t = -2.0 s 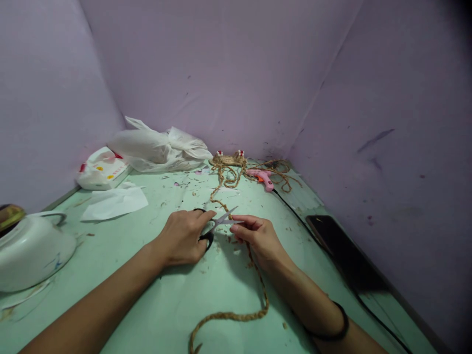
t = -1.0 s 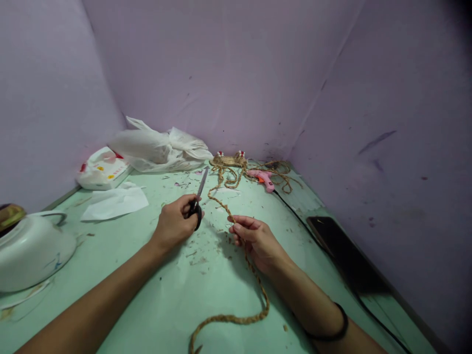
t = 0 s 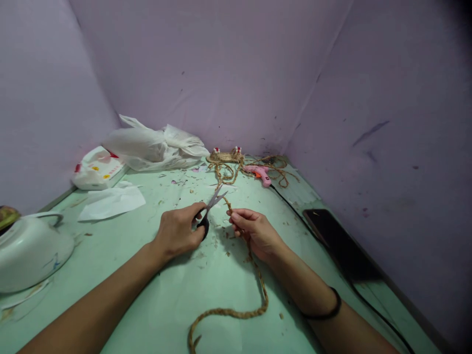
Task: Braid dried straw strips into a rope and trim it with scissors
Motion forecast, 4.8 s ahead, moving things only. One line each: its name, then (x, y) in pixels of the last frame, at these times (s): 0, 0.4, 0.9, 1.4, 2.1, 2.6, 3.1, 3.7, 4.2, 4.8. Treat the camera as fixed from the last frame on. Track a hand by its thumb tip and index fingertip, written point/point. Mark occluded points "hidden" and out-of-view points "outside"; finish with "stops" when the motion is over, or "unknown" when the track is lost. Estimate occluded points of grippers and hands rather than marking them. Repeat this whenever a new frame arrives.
black-handled scissors: (209, 206) (214, 218) (214, 222) (214, 222) (209, 207) (212, 218) (214, 221) (205, 206) (212, 219) (214, 220)
left hand: (201, 225)/(207, 208) (203, 233)/(212, 209) (200, 236)/(215, 212) (194, 235)/(213, 219) (200, 222)/(208, 208) (201, 234)/(212, 211) (197, 235)/(214, 216) (195, 220)/(204, 209) (201, 233)/(210, 214) (198, 235)/(213, 214)
right hand: (230, 216)/(230, 214) (230, 221)/(224, 214) (229, 227)/(223, 221) (229, 226)/(224, 223) (234, 224)/(227, 216) (230, 221)/(226, 218) (228, 224)/(222, 222) (229, 220)/(227, 215) (231, 220)/(228, 217) (230, 219)/(228, 219)

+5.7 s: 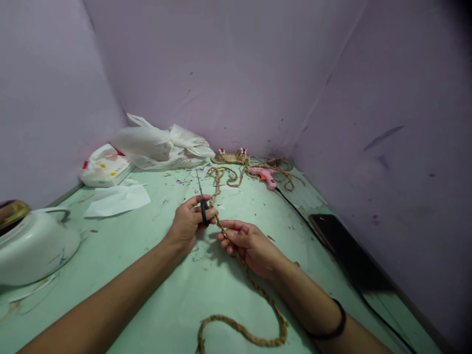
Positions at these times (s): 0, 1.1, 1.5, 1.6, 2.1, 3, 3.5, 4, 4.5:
black-handled scissors: (203, 200) (197, 201) (210, 207) (210, 205) (218, 217) (185, 194) (195, 200) (215, 219) (222, 222)
braided straw rope: (221, 228) (222, 219) (233, 210) (234, 209) (240, 202) (237, 208) (210, 221) (218, 219) (228, 218)
left hand: (217, 209)/(208, 198) (211, 208)/(201, 200) (215, 224)/(213, 211) (212, 224)/(213, 208) (205, 229)/(215, 210) (200, 201)/(192, 193) (208, 211)/(202, 202) (225, 228)/(213, 204) (228, 238)/(224, 216)
right hand: (224, 232)/(221, 226) (227, 226)/(225, 226) (235, 218)/(234, 215) (237, 217)/(236, 214) (245, 212)/(242, 206) (241, 217)/(240, 211) (217, 243)/(216, 247) (224, 232)/(216, 232) (228, 224)/(229, 224)

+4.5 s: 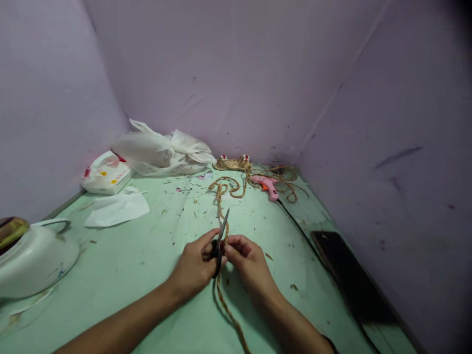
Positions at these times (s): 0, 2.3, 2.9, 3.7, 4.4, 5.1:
black-handled scissors: (220, 239) hidden (215, 240) (215, 241) (211, 233) (217, 240)
right hand: (224, 245)/(227, 244) (223, 254)/(224, 248) (231, 253)/(227, 238) (228, 251)/(224, 245) (234, 249)/(230, 239) (230, 250)/(226, 239)

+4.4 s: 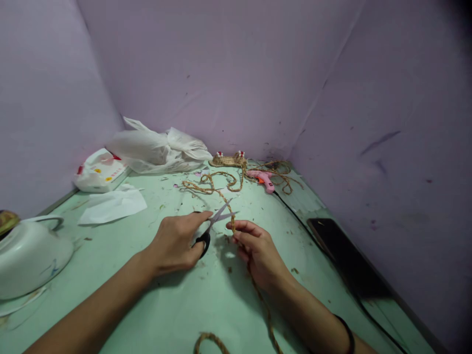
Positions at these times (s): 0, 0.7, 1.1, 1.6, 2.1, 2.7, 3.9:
black-handled scissors: (211, 222) (217, 230) (217, 231) (202, 210) (197, 213) (198, 214) (215, 230)
braided straw rope: (232, 220) (223, 219) (224, 220) (228, 221) (225, 226) (212, 237) (227, 212)
left hand: (198, 238)/(212, 214) (198, 244)/(215, 217) (192, 242)/(214, 221) (201, 227)/(205, 215) (212, 223)/(203, 214) (214, 228)/(206, 214) (196, 245)/(211, 221)
right hand: (234, 234)/(230, 225) (230, 236)/(226, 227) (230, 236)/(229, 231) (230, 233)/(230, 228) (229, 233)/(232, 238) (217, 248)/(213, 241) (236, 227)/(230, 224)

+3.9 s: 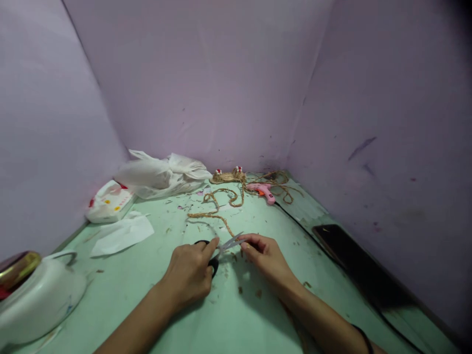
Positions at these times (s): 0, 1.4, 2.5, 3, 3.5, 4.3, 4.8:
black-handled scissors: (221, 249) (216, 250) (203, 231) (208, 241) (212, 246) (219, 250) (218, 253)
braided straw rope: (229, 230) (227, 231) (230, 239) (221, 250) (226, 241) (221, 235) (221, 240)
left hand: (203, 266)/(216, 240) (196, 263)/(213, 241) (207, 247)/(206, 232) (226, 257)/(214, 241) (228, 259)/(218, 244) (205, 270)/(216, 241) (203, 276)/(216, 255)
right hand: (239, 244)/(234, 242) (239, 250)/(233, 248) (237, 250)/(236, 248) (221, 267)/(227, 263) (231, 247)/(228, 253) (234, 251)/(228, 250) (235, 254)/(227, 254)

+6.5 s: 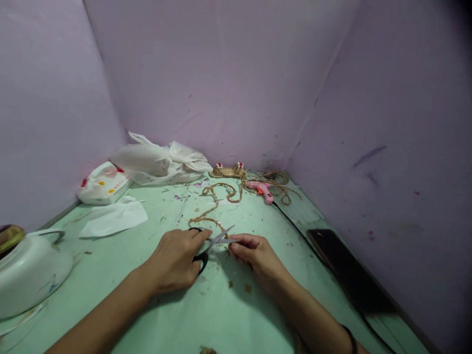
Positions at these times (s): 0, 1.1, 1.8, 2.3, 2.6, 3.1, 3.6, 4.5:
black-handled scissors: (212, 242) (211, 238) (214, 245) (208, 235) (210, 232) (211, 239) (211, 242) (205, 226)
braided straw rope: (222, 229) (224, 225) (226, 231) (228, 235) (230, 234) (226, 229) (224, 229) (233, 225)
left hand: (195, 258)/(212, 235) (193, 255)/(209, 231) (193, 259)/(211, 235) (190, 251)/(210, 236) (193, 248)/(209, 227) (192, 256)/(209, 230) (189, 256)/(210, 232) (196, 243)/(205, 226)
right hand: (229, 247)/(226, 241) (231, 244)/(229, 238) (232, 248)/(227, 245) (231, 247)/(230, 244) (232, 239)/(230, 242) (232, 245)/(226, 239) (231, 248)/(225, 245) (240, 237)/(235, 230)

